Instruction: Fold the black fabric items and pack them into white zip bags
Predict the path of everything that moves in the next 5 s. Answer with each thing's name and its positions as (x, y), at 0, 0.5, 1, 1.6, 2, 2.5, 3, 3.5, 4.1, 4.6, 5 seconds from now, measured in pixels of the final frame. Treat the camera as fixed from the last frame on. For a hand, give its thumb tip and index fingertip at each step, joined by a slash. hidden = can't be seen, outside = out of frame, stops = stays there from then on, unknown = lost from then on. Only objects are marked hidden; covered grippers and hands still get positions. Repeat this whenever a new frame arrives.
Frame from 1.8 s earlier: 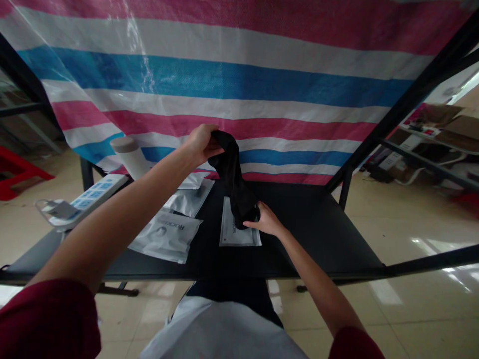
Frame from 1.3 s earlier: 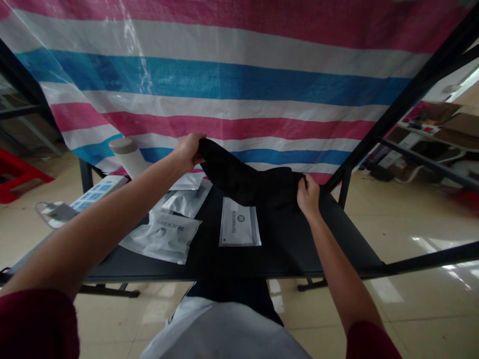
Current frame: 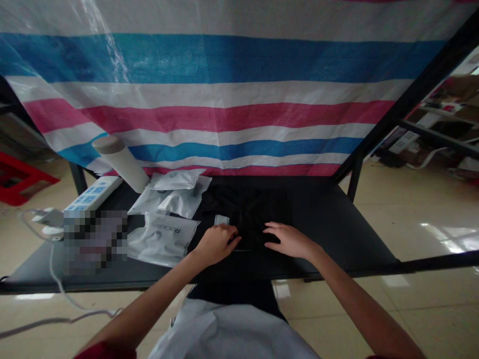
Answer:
black fabric item: (251, 214) (246, 216) (247, 217) (251, 220) (245, 215) (265, 216) (257, 227) (257, 225) (258, 217) (257, 219) (259, 229)
left hand: (240, 237)/(237, 237) (237, 211)/(227, 196) (222, 204)/(218, 198) (220, 207)/(213, 199) (208, 204)/(207, 185) (260, 213)/(261, 192) (236, 264)/(241, 237) (227, 245)/(228, 245) (233, 207)/(222, 200) (231, 216)/(230, 217) (223, 238)/(235, 225)
right hand: (266, 243)/(261, 232) (249, 206)/(255, 191) (259, 211)/(263, 195) (262, 217)/(267, 196) (255, 210)/(257, 194) (273, 201)/(273, 193) (274, 272)/(273, 244) (287, 248)/(284, 243) (282, 212)/(286, 204) (283, 214)/(281, 209) (289, 240)/(284, 227)

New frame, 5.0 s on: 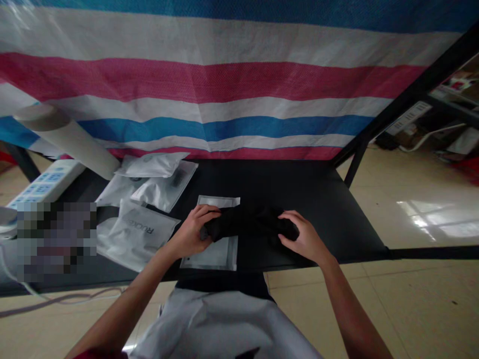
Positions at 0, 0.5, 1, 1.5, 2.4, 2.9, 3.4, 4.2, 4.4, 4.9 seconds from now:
black fabric item: (249, 222) (244, 214) (236, 198) (237, 201) (240, 205) (240, 209) (244, 212) (243, 182) (242, 198) (233, 207)
white zip bag with logo: (215, 244) (221, 237) (218, 238) (218, 234) (211, 218) (217, 220) (214, 218) (213, 186) (216, 182) (219, 181)
left hand: (209, 234)/(222, 219) (213, 250)/(224, 242) (214, 234)/(229, 220) (229, 248)/(218, 210) (237, 222)/(235, 232) (231, 222)/(230, 219) (244, 244)/(240, 230) (224, 199)/(227, 199) (219, 195)/(224, 194) (221, 195)/(225, 190)
right hand: (281, 233)/(277, 219) (279, 204)/(270, 204) (233, 244)/(224, 214) (238, 225)/(231, 217) (238, 243)/(230, 223) (242, 211)/(243, 206) (246, 215)/(250, 206) (253, 181)/(251, 179) (249, 194)/(247, 190) (237, 206)/(228, 197)

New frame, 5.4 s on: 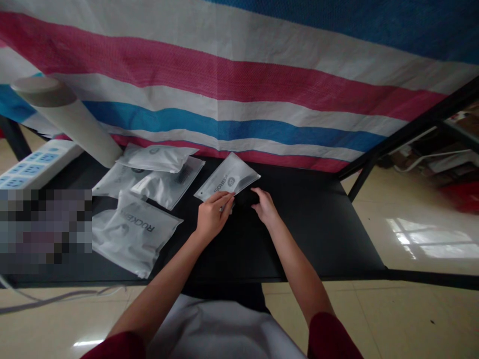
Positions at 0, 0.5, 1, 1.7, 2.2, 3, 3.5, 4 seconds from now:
white zip bag with logo: (228, 179) (228, 182) (227, 186) (224, 182) (227, 194) (236, 212) (234, 211) (216, 210)
left hand: (233, 200)/(237, 196) (236, 203)/(241, 197) (238, 205)/(244, 199) (237, 208)/(241, 210) (243, 218)/(249, 220) (257, 246)/(260, 247) (256, 253)/(259, 253) (151, 246)/(146, 225)
right hand: (251, 189)/(250, 190) (249, 186)/(247, 179) (236, 198)/(235, 193) (237, 205)/(238, 195) (244, 197)/(251, 192) (244, 212)/(247, 214) (244, 214)/(244, 213) (228, 203)/(231, 204)

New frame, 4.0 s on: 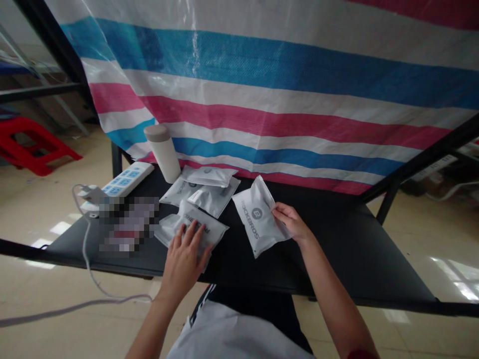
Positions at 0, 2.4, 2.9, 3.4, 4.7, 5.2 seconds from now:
white zip bag with logo: (260, 216) (277, 225) (275, 230) (272, 232) (274, 213) (276, 214)
larger filled white zip bag: (192, 231) (193, 221) stops
right hand: (272, 210)/(271, 213) (289, 224)/(290, 229) (299, 227)/(298, 236) (269, 204)/(273, 214) (270, 209)/(272, 217) (302, 200)/(295, 204)

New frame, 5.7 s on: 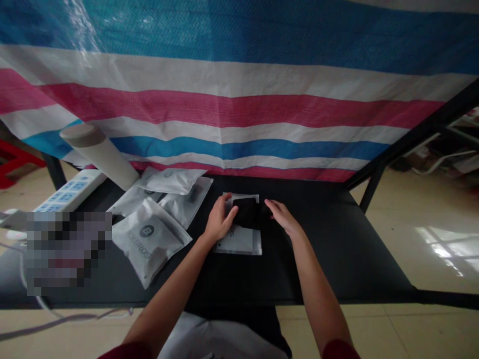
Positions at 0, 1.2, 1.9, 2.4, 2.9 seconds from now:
black fabric item: (251, 211) (248, 203) (251, 213) (237, 211) (245, 214)
left hand: (236, 207)/(233, 195) (225, 208)/(226, 207) (250, 225)/(248, 204) (206, 205)/(195, 201) (242, 221)/(233, 200)
right hand: (264, 201)/(262, 206) (272, 202)/(274, 191) (266, 201)/(263, 198) (270, 203)/(271, 198) (269, 205)/(275, 200)

